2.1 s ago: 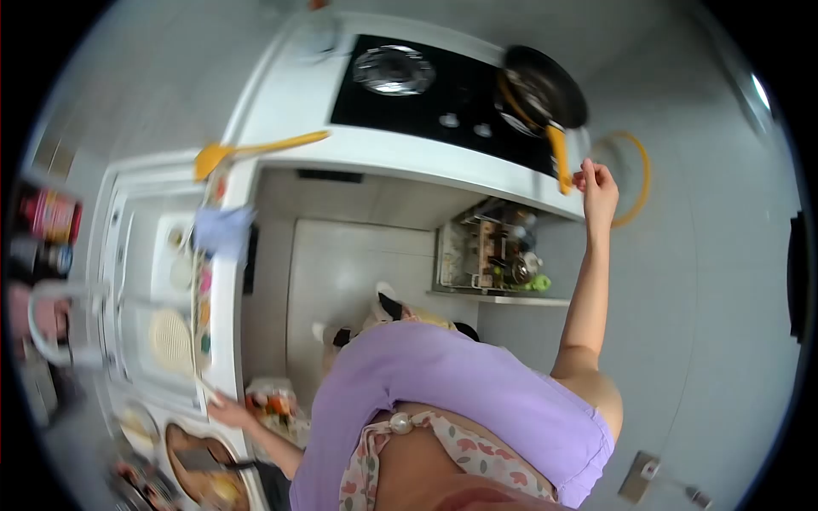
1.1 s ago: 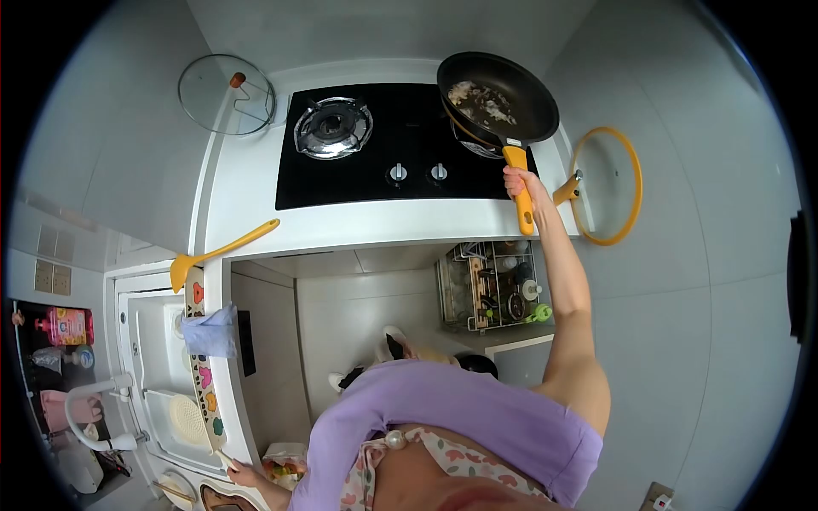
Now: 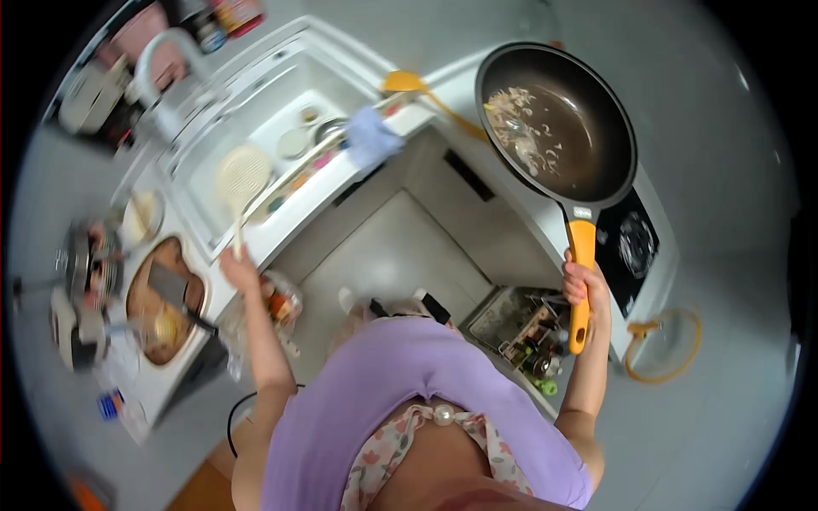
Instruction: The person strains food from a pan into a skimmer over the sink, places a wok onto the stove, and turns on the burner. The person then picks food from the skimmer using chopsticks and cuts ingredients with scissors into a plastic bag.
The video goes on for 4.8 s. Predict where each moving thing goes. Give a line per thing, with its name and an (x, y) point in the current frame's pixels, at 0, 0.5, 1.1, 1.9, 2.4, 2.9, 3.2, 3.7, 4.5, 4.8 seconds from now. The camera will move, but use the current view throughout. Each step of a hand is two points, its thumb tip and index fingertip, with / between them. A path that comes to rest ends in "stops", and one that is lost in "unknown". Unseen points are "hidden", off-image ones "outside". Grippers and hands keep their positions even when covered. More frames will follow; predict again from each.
frying pan with yellow handle: (556, 125) (332, 97) (269, 102) (258, 108) (252, 108) (251, 107) (248, 107) (243, 108) (236, 109) (233, 110)
cream plastic skimmer: (243, 179) (233, 181) (227, 180) (222, 181) (221, 182) (218, 182) stops
right hand: (569, 265)/(570, 259) (392, 225)/(398, 216) (322, 187)/(328, 181) (320, 168)/(324, 165) (319, 162)/(323, 158) (320, 158)/(324, 155) (317, 158)/(320, 154) (312, 154)/(316, 153) (305, 152)/(310, 148) (301, 152)/(305, 147)

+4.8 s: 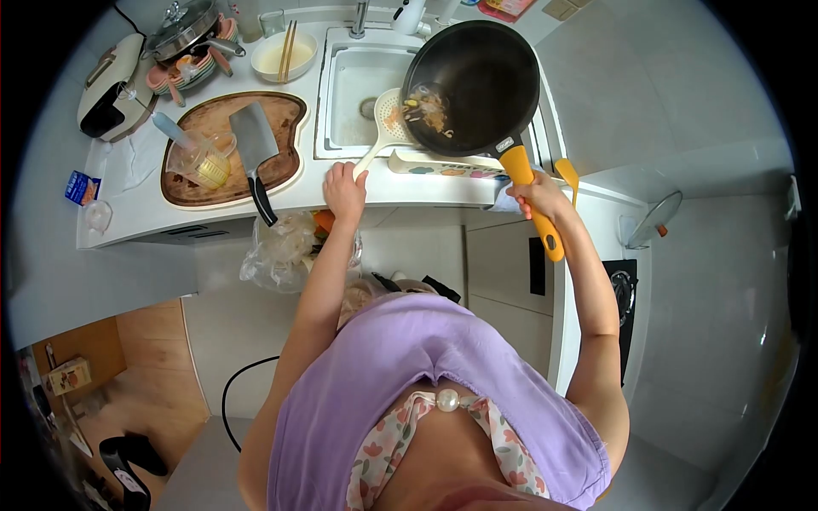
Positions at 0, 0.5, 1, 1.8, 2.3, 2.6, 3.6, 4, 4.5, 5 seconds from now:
frying pan with yellow handle: (470, 88) (465, 84) (454, 81) (464, 78) (470, 80) (471, 81) (498, 82) (581, 135) (623, 287) (642, 402)
cream plastic skimmer: (391, 120) (388, 120) (387, 119) (396, 111) (399, 109) (413, 110) (409, 112) (421, 112) (446, 129) (449, 137)
right hand: (510, 191)/(513, 190) (509, 190)/(511, 182) (508, 188)/(513, 176) (497, 197)/(508, 181) (497, 205)/(509, 191) (500, 213)/(511, 202) (509, 225)/(517, 216) (520, 276)/(527, 268) (536, 375)/(538, 370) (600, 415)/(598, 418)

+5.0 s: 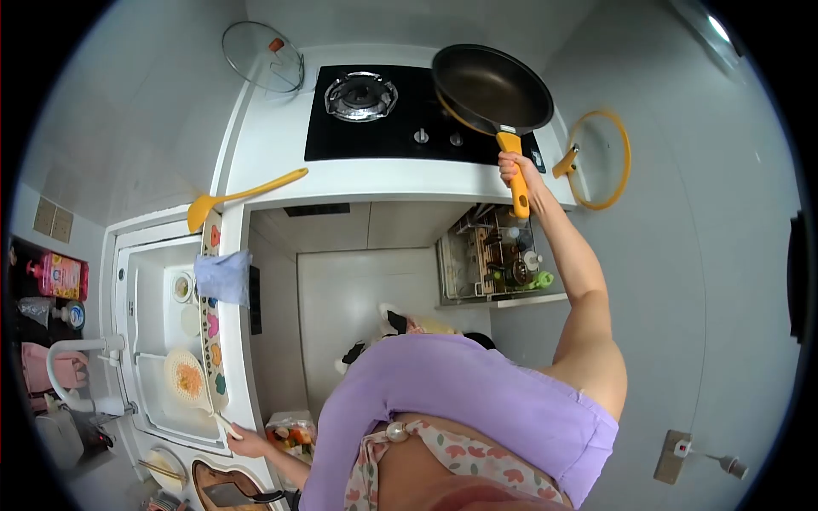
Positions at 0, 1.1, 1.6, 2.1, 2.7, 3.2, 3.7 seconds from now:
frying pan with yellow handle: (492, 91) (503, 90) (454, 147) (454, 147) (454, 147) (454, 147) hidden
cream plastic skimmer: (188, 378) (179, 381) (173, 407) (173, 416) (173, 414) (173, 420) (191, 458)
left hand: (230, 423)/(228, 433) (233, 423)/(231, 430) (230, 425)/(230, 432) (231, 426)/(228, 431) (234, 423)/(229, 429) (232, 427)/(228, 432) (280, 481)/(276, 483)
right hand: (503, 154)/(508, 157) (522, 130)/(516, 138) (409, 95)/(422, 87) (220, 194)/(224, 185) (227, 205)/(233, 199) (200, 252)/(203, 245) (207, 435)/(198, 435)

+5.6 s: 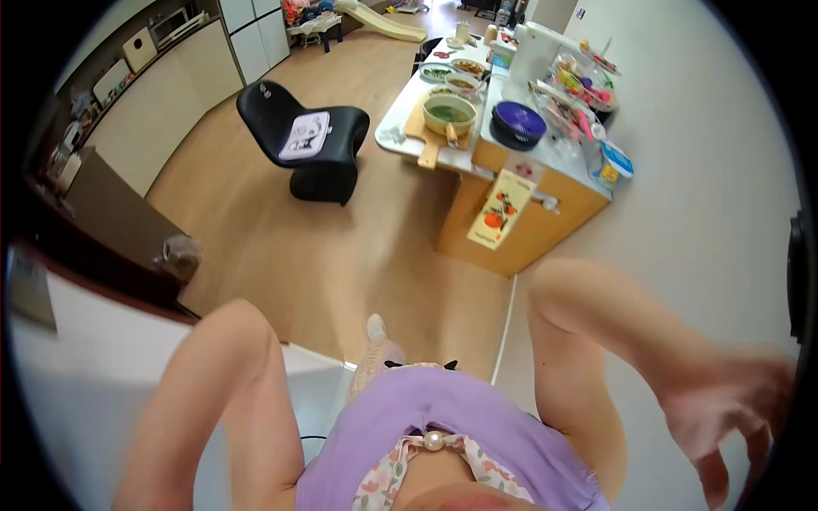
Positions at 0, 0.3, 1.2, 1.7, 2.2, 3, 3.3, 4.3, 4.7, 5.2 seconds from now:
pale green chopsticks: hidden (436, 63) (436, 63) (436, 63) (447, 65) (444, 39) (439, 37) (281, 145) (277, 288) outside
red-handled scissors: (442, 54) (442, 54) (442, 54) (442, 54) (442, 54) (447, 50) (446, 62) (403, 92) (392, 222) (479, 472)

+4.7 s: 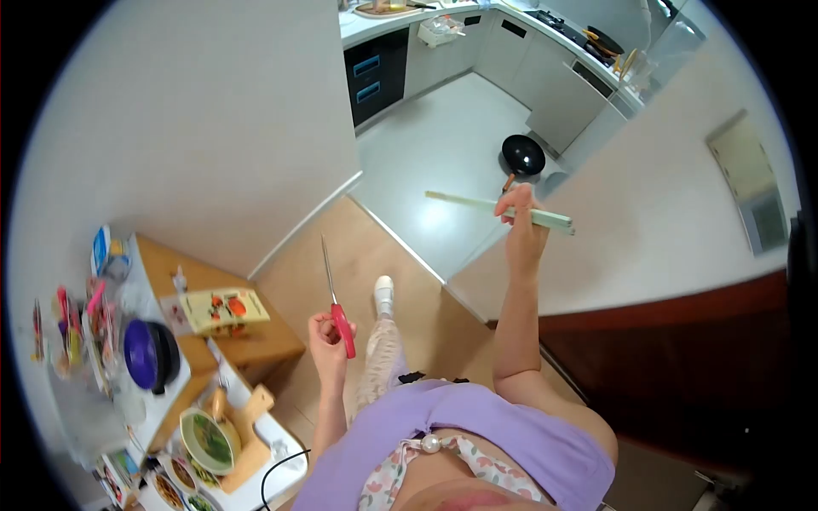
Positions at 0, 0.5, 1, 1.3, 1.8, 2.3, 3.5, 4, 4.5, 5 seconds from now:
pale green chopsticks: (501, 210) (530, 60) (529, 8) outside outside outside (511, 8) (487, 54) (473, 80) (494, 39)
red-handled scissors: (337, 310) (394, 84) (393, 18) (388, 14) (389, 12) (388, 18) (372, 24) stops
black wok with wooden handle: (523, 155) (523, 155) (523, 155) (523, 155) (523, 155) (523, 155) (523, 155) (523, 155) (528, 151) (525, 95)
left hand: (355, 322)/(333, 315) (396, 85)/(386, 81) (397, 20)/(388, 19) (393, 15)/(385, 13) (393, 12)/(386, 11) (392, 18)/(383, 16) (460, 7)/(463, 14) (480, 58)/(480, 66) (466, 82)/(467, 89) (484, 48)/(486, 56)
right hand: (528, 183)/(501, 214) (553, 56)/(539, 66) (544, 2)/(534, 6) outside outside outside (497, 16)/(501, 18) (510, 134)/(522, 138) (505, 168)/(507, 171) (529, 119)/(530, 121)

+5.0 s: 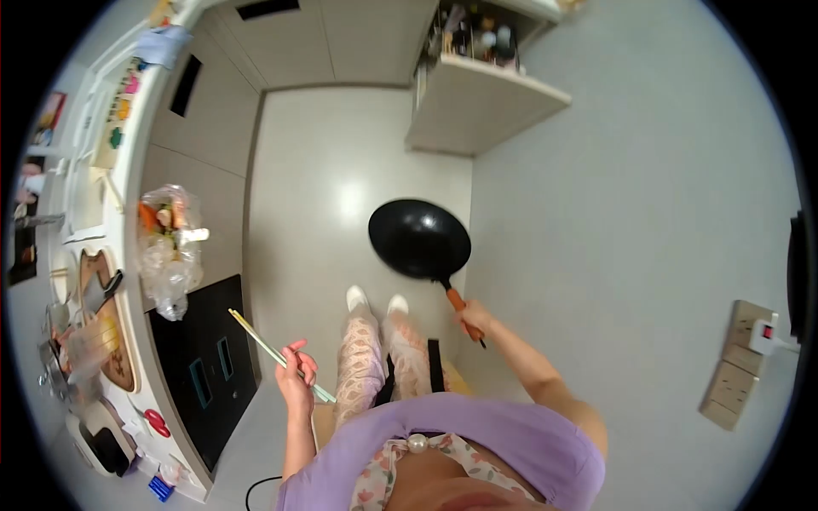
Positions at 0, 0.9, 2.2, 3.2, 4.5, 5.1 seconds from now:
pale green chopsticks: (281, 358) (114, 189) (147, 41) (141, 28) hidden (83, 126)
black wok with wooden handle: (419, 239) outside outside stops
left hand: (284, 348)/(303, 344) (113, 178)/(135, 161) (152, 32)/(171, 30) (137, 30)/(165, 11) (78, 256)/(85, 248) (115, 185)/(108, 193)
right hand: (455, 318)/(458, 318) outside outside outside unknown

